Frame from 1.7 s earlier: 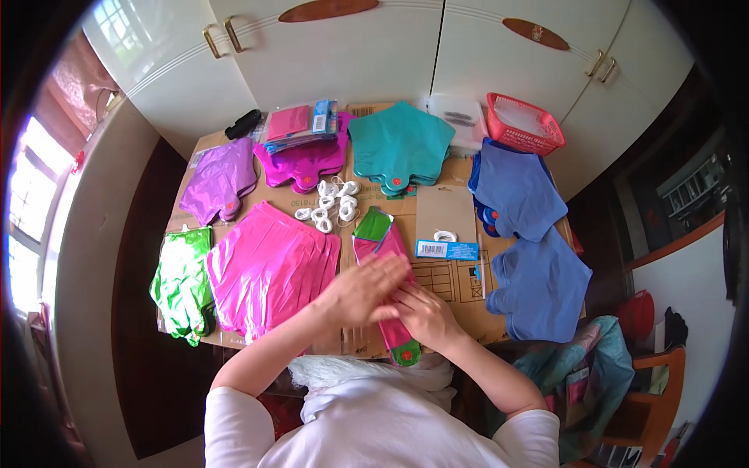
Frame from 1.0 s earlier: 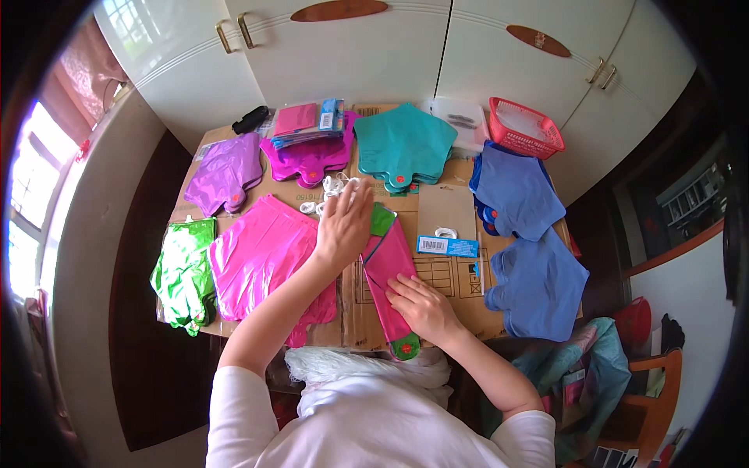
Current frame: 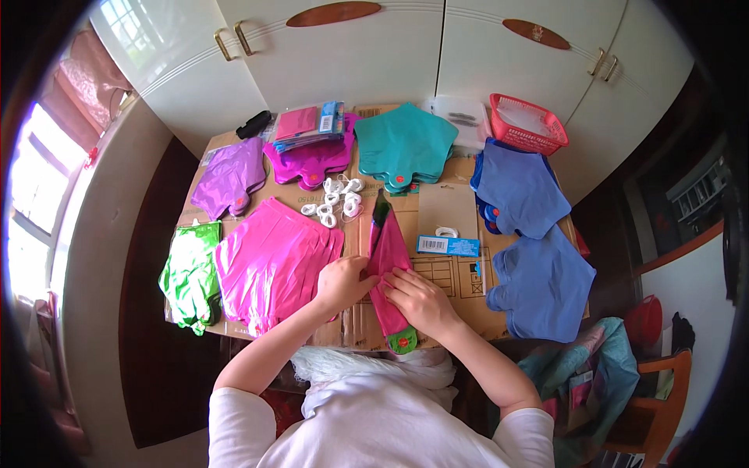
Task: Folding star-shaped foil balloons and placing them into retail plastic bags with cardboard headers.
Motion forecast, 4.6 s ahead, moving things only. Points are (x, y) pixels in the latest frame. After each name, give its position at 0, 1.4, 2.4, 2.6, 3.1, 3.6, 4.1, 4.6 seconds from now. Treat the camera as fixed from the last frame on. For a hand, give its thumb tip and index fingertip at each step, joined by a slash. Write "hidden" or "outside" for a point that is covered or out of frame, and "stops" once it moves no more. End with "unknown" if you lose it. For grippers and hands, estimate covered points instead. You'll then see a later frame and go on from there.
pink-topped stack of folded foil balloons: (390, 274) (405, 300) (404, 313) (403, 313) (399, 315) (400, 336) (391, 292) (392, 291)
left hand: (376, 281)/(362, 274) (368, 294)/(379, 283) (364, 300)/(382, 287) (365, 312)/(388, 300) (368, 342)/(390, 315) (371, 355)/(385, 342) (371, 297)/(375, 291) (373, 299)/(373, 297)
right hand: (396, 297)/(387, 288) (399, 304)/(397, 280) (415, 289)/(399, 281) (418, 294)/(398, 281) (421, 346)/(403, 302) (426, 346)/(407, 329) (417, 282)/(413, 289) (417, 275)/(413, 270)

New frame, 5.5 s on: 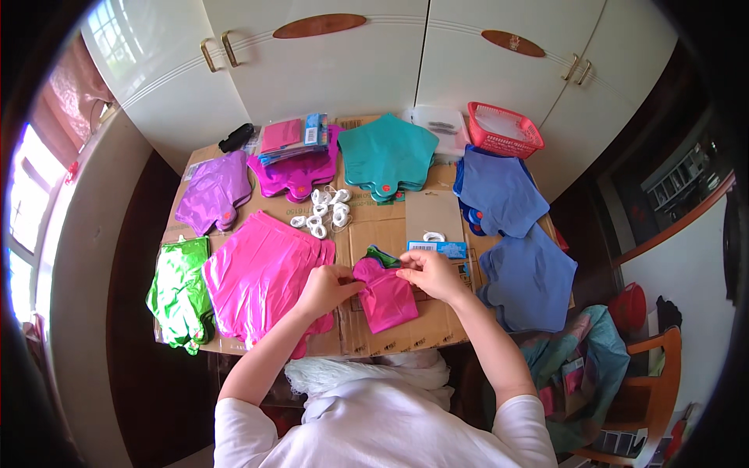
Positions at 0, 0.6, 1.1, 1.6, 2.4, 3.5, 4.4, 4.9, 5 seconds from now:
pink-topped stack of folded foil balloons: (385, 292) (383, 290) (383, 296) (377, 299) (388, 338) (408, 280) stops
cardboard backing card with blue barcode strip: (434, 223) (434, 223) (434, 223) (434, 223) (435, 223) (413, 270) (409, 279) stops
left hand: (361, 284)/(356, 282) (351, 287)/(351, 284) (353, 302)/(355, 296) (354, 303)/(360, 284) (413, 259)/(414, 245) (400, 338)/(404, 315) (403, 339)/(411, 309) (396, 314)/(404, 299) (396, 313)/(404, 299)
right hand: (398, 271)/(399, 267) (402, 263)/(399, 262) (389, 276)/(389, 276) (391, 291)/(381, 271) (398, 359)/(393, 324) (411, 285)/(413, 279) (394, 271)/(380, 242) stops

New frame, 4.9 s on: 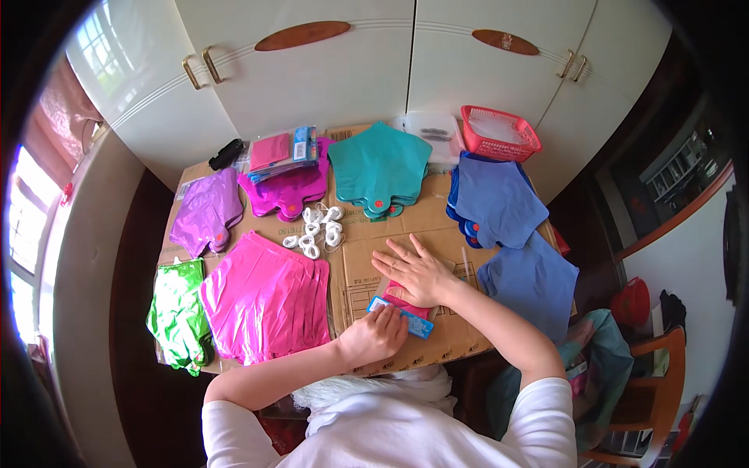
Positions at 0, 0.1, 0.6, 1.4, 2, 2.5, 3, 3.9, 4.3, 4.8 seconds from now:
pink-topped stack of folded foil balloons: (405, 300) (404, 300) (407, 298) (402, 302) (402, 301) (403, 299) (375, 289) (385, 300) (380, 286) (382, 266)
cardboard backing card with blue barcode strip: (406, 295) (406, 295) (409, 292) (404, 291) (404, 290) (404, 290) (378, 281) (386, 292) (390, 280) (383, 254)
clear plastic retail bag: hidden hidden hidden (431, 134) (433, 133) (439, 136) (436, 201) (399, 248) (403, 243) (383, 233)
left hand: (394, 332)/(402, 317) (394, 331)/(401, 317) (393, 330)/(400, 318) (395, 338)/(398, 327) (396, 338)/(399, 329) (398, 335)/(400, 328) (374, 328)/(376, 321) (377, 335)/(382, 327) (381, 321)/(388, 313) (372, 305)/(378, 295)
right hand: (392, 289)/(375, 259) (392, 288)/(376, 259) (396, 273)/(380, 244) (439, 154)/(439, 154) (438, 155)/(438, 155) (461, 111)/(464, 109) (429, 248)/(429, 250) (391, 278)/(392, 279) (389, 284)/(385, 279) (405, 293)/(389, 284)

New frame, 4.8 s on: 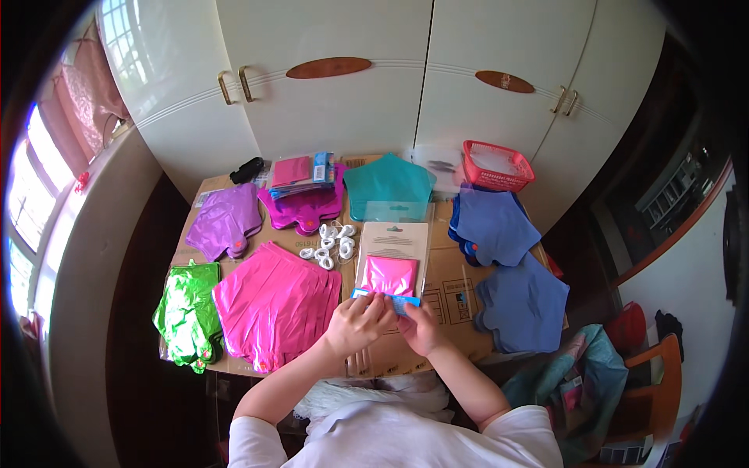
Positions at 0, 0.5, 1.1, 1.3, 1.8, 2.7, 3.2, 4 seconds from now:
pink-topped stack of folded foil balloons: (391, 276) (396, 271) (378, 280) (376, 280) (376, 277) (374, 287) (382, 293) (413, 295)
cardboard backing card with blue barcode strip: (392, 266) (397, 259) (379, 261) (376, 260) (375, 258) (375, 272) (385, 283) (413, 287)
clear plastic retail bag: (393, 247) (397, 243) (379, 246) (377, 249) (376, 255) (374, 274) (384, 285) (413, 290)
left hand: (380, 311)/(386, 301) (361, 306)/(360, 287) (345, 301)/(352, 301) (344, 300)/(352, 302) (351, 309)/(352, 306) (371, 322)/(369, 315) (375, 323)/(375, 317) (406, 349)/(407, 323)
right hand: (410, 301)/(396, 293) (416, 296)/(407, 303) (407, 303)/(399, 301) (405, 303)/(399, 300) (401, 301)/(407, 298) (390, 320)/(400, 321) (392, 329)/(402, 312) (469, 295)/(477, 294)

